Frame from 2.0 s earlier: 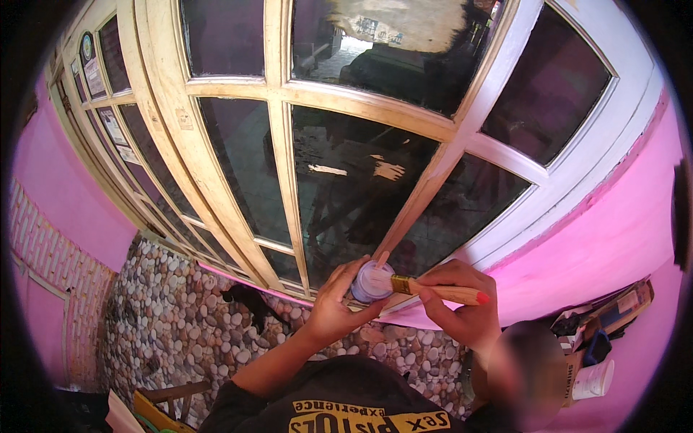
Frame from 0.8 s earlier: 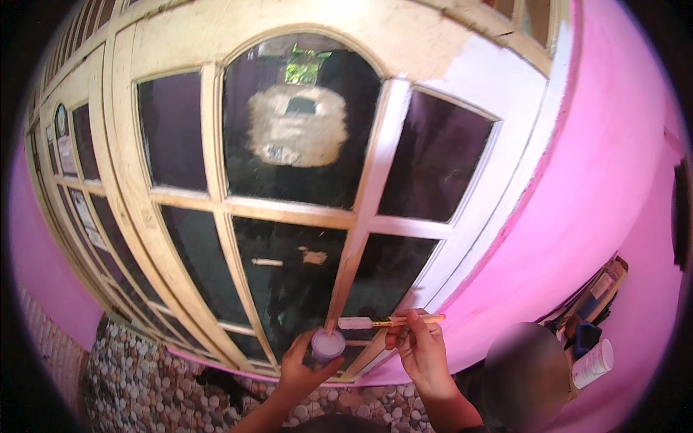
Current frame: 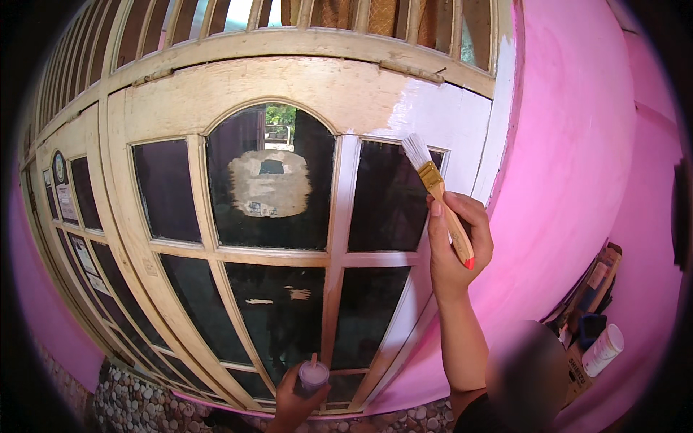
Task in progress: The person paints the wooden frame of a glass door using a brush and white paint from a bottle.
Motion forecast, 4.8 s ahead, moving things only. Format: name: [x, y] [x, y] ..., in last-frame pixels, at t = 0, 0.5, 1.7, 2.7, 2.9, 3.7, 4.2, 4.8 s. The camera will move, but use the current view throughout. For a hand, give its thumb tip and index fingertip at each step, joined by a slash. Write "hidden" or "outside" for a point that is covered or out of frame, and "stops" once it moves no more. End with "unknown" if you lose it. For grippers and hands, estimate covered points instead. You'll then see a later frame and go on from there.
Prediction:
wooden paintbrush with red tip: [439, 195] [450, 191] [451, 197] [436, 191] [419, 195] [415, 188] [410, 187] [394, 194]
right hand: [434, 205]/[447, 196] [444, 202]/[455, 195] [446, 207]/[457, 199] [428, 201]/[438, 194] [417, 203]/[424, 196] [404, 199]/[414, 191] [404, 195]/[412, 189] [390, 201]/[401, 194]

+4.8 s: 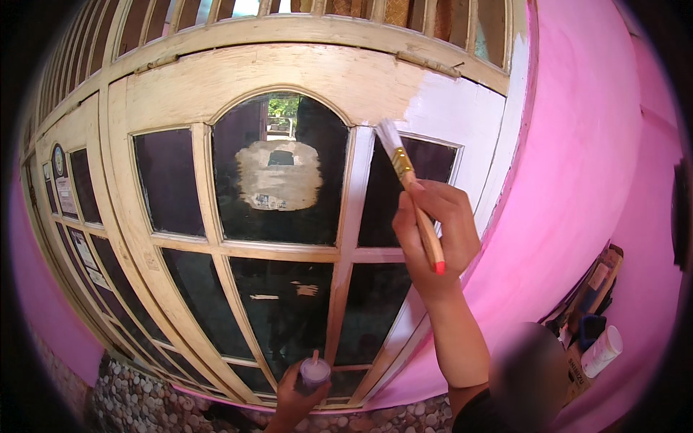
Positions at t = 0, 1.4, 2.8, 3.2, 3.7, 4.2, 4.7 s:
wooden paintbrush with red tip: [412, 189] [465, 191] [387, 366] [379, 368] [384, 364] [395, 355] [502, 263]
small plastic paint container with stir stick: [315, 373] [319, 375] [340, 372] [340, 371] [340, 372] [343, 371] [338, 377]
left hand: [329, 385]/[309, 362] [333, 386]/[315, 363] [352, 386]/[332, 358] [352, 386]/[333, 356] [352, 385]/[333, 356] [355, 385]/[334, 356] [351, 390]/[329, 364]
right hand: [406, 196]/[419, 189] [459, 199]/[469, 192] [384, 374]/[384, 361] [375, 377]/[372, 365] [380, 370]/[379, 363] [405, 345]/[402, 350] [504, 272]/[505, 262]

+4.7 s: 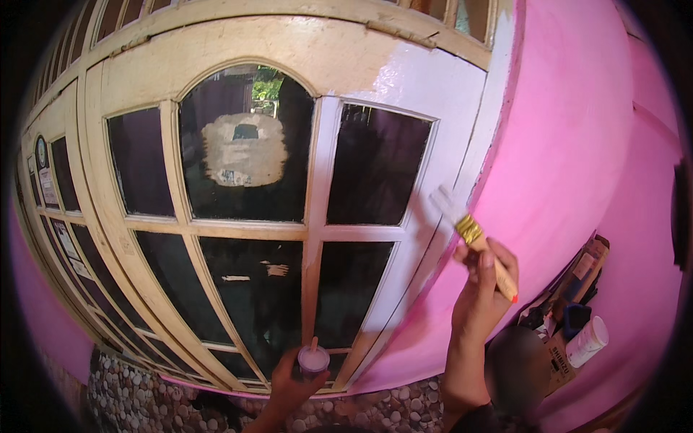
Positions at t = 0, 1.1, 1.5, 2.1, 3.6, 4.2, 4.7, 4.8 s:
wooden paintbrush with red tip: [479, 245] [443, 168] [457, 172] [438, 169] [469, 175] [467, 184] [441, 185] [417, 174]
right hand: [481, 254]/[482, 243] [441, 173]/[452, 164] [452, 175]/[463, 167] [433, 174]/[444, 164] [462, 180]/[472, 174] [458, 189]/[470, 182] [432, 193]/[449, 182] [411, 180]/[429, 169]

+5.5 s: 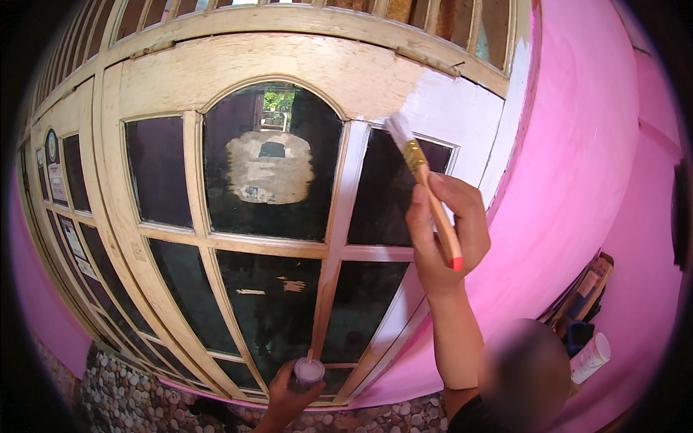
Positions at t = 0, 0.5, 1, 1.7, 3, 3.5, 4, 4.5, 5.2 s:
wooden paintbrush with red tip: [426, 182] [436, 187] [417, 186] [425, 185] [444, 195] [483, 204] [390, 323] [344, 368] [352, 356]
right hand: [416, 188]/[432, 180] [428, 193]/[442, 185] [407, 192]/[424, 183] [416, 188]/[430, 181] [438, 200]/[454, 193] [476, 208]/[489, 201] [392, 319]/[397, 310] [335, 375]/[333, 364] [352, 352]/[351, 350]

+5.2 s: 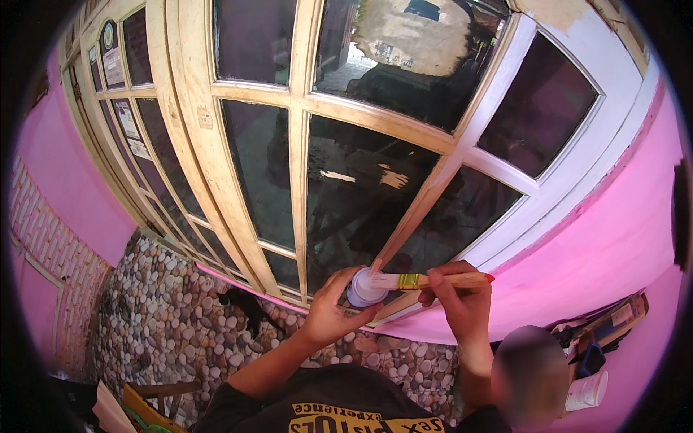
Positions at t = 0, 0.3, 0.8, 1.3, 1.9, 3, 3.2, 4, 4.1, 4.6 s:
wooden paintbrush with red tip: [431, 281] [435, 280] [501, 228] [583, 115] [570, 103] [573, 114] [565, 104] [599, 135] [605, 145] [606, 151]
small plastic paint container with stir stick: [367, 288] [369, 288] [358, 287] [348, 289] [343, 290] [345, 286] [345, 286] [350, 284] [353, 284] [356, 285]
left hand: [377, 309]/[363, 269] [379, 309]/[365, 270] [370, 306]/[357, 273] [359, 304]/[349, 276] [355, 306]/[342, 278] [355, 302]/[345, 274] [355, 301]/[344, 274] [360, 301]/[350, 274] [362, 300]/[352, 274] [368, 301]/[356, 269]
right hand: [432, 277]/[431, 275] [443, 271]/[437, 276] [521, 230]/[506, 223] [574, 117]/[585, 112] [558, 102]/[573, 100] [560, 114]/[579, 113] [557, 105]/[575, 103] [591, 137]/[605, 136] [595, 144]/[609, 143] [599, 151]/[609, 153]

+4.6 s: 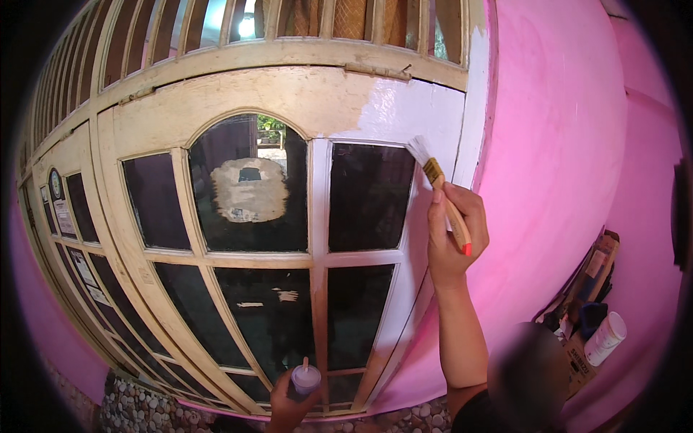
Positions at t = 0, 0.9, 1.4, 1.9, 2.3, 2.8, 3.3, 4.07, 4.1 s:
wooden paintbrush with red tip: [442, 191] [444, 288] [385, 355] [405, 352] [419, 260] [378, 155] [377, 155] [371, 152] [368, 153]
small plastic paint container with stir stick: [305, 380] [314, 388] [312, 396] [334, 400] [331, 404] [301, 403] [288, 403] [297, 398] [297, 398]
left hand: [321, 389]/[300, 367] [328, 400]/[306, 378] [328, 404]/[303, 383] [350, 406]/[322, 387] [349, 410]/[320, 392] [316, 413]/[292, 391] [303, 415]/[280, 388] [311, 408]/[287, 385] [312, 408]/[288, 385]
right hand: [435, 195]/[445, 190] [452, 291]/[454, 285] [390, 358]/[389, 356] [411, 351]/[406, 350] [431, 268]/[425, 253] [374, 155]/[375, 145] [370, 153]/[375, 145] [369, 150]/[372, 140] [364, 151]/[366, 141]

